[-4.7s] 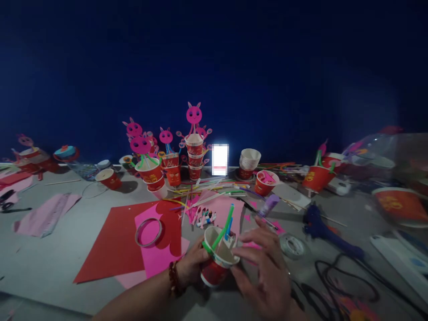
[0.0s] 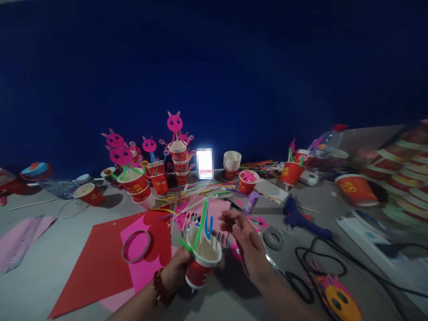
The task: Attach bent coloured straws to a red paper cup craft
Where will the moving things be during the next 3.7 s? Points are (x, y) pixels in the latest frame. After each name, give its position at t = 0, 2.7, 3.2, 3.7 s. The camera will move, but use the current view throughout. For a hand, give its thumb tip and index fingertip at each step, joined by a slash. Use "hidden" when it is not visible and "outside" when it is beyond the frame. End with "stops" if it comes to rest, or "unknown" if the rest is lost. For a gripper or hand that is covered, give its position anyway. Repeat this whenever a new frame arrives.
red paper cup with green and blue straws: (202, 259) (199, 269) (199, 275) (199, 271)
left hand: (190, 249)/(210, 240) (191, 247)/(218, 245) (190, 249)/(214, 253) (190, 250)/(221, 244)
right hand: (232, 223)/(225, 215) (209, 291)/(201, 236) (209, 297)/(200, 238) (209, 299)/(199, 238)

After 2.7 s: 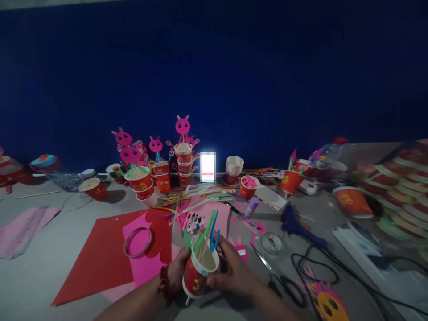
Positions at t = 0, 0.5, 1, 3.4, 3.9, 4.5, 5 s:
left hand: (193, 248)/(218, 247) (192, 249)/(214, 255) (192, 250)/(221, 247) (190, 249)/(212, 255) unknown

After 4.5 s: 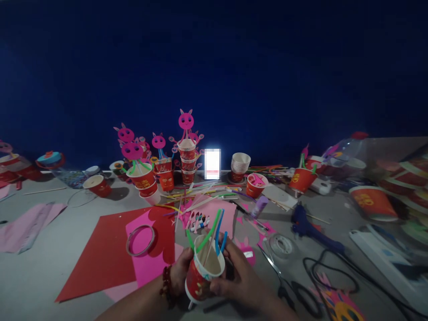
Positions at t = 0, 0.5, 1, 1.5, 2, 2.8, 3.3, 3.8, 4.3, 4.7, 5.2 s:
red paper cup with green and blue straws: (204, 272) (204, 274) (206, 275) (216, 274) (217, 274) (207, 256) (207, 257) (206, 270) (210, 265) (213, 255) (211, 256)
left hand: (195, 246)/(223, 251) (193, 249)/(217, 259) (196, 261)/(219, 260) (203, 283)/(224, 252) (206, 280)/(225, 250) (209, 281)/(205, 235) (211, 279)/(204, 234) (190, 251)/(220, 253) (195, 248)/(224, 252) (188, 241)/(215, 237) (193, 238)/(220, 236)

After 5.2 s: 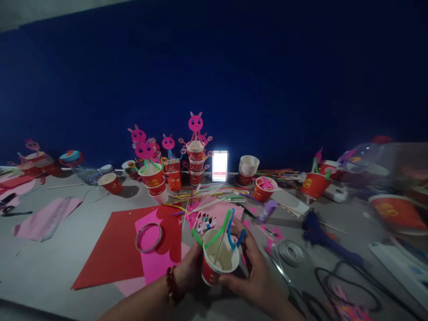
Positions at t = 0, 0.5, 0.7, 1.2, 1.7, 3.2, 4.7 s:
red paper cup with green and blue straws: (219, 257) (220, 251) (222, 252) (221, 250) (225, 243) (223, 246) (226, 254)
left hand: (201, 238)/(227, 238) (212, 254)/(216, 231) (216, 264)/(215, 233) (218, 268)/(212, 230) (213, 262)/(220, 251) (215, 257)/(221, 257) (205, 238)/(205, 237)
right hand: (220, 277)/(231, 221) (231, 264)/(231, 257) (229, 264)/(224, 264) (231, 265)/(226, 267) (230, 260)/(226, 262) (230, 257)/(225, 261) (230, 244)/(226, 217)

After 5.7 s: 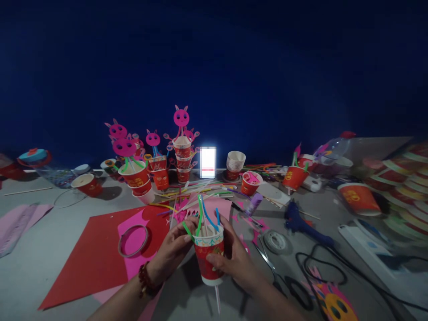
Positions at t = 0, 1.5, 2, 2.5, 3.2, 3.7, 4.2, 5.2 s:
red paper cup with green and blue straws: (210, 253) (210, 254) (210, 255) (210, 255) (210, 253) (212, 246) (212, 247) (214, 243)
left hand: (190, 237)/(193, 236) (191, 240)/(194, 240) (191, 241)/(194, 240) (191, 240)/(194, 240) (190, 239)/(194, 236) (190, 236)/(190, 229) (188, 238)/(189, 236) (192, 252)/(191, 232)
right hand: (210, 256)/(212, 211) (213, 260)/(216, 208) (213, 261)/(216, 208) (212, 260)/(215, 208) (209, 261)/(218, 210) (205, 262)/(225, 212) (203, 263)/(226, 212) (205, 259)/(228, 213)

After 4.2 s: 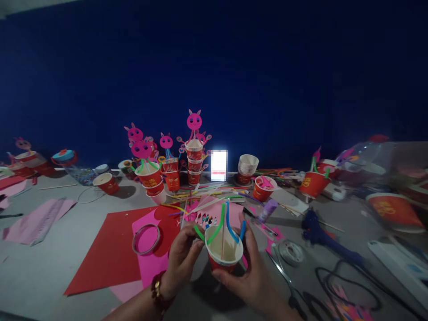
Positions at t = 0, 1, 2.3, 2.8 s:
red paper cup with green and blue straws: (224, 252) (226, 248) (217, 262) (217, 262)
left hand: (200, 241)/(201, 239) (203, 255)/(203, 235) (203, 240)/(202, 245) (203, 241)/(201, 246)
right hand: (215, 268)/(239, 217) (217, 264)/(241, 218) (224, 263)/(227, 231) (222, 263)/(226, 230)

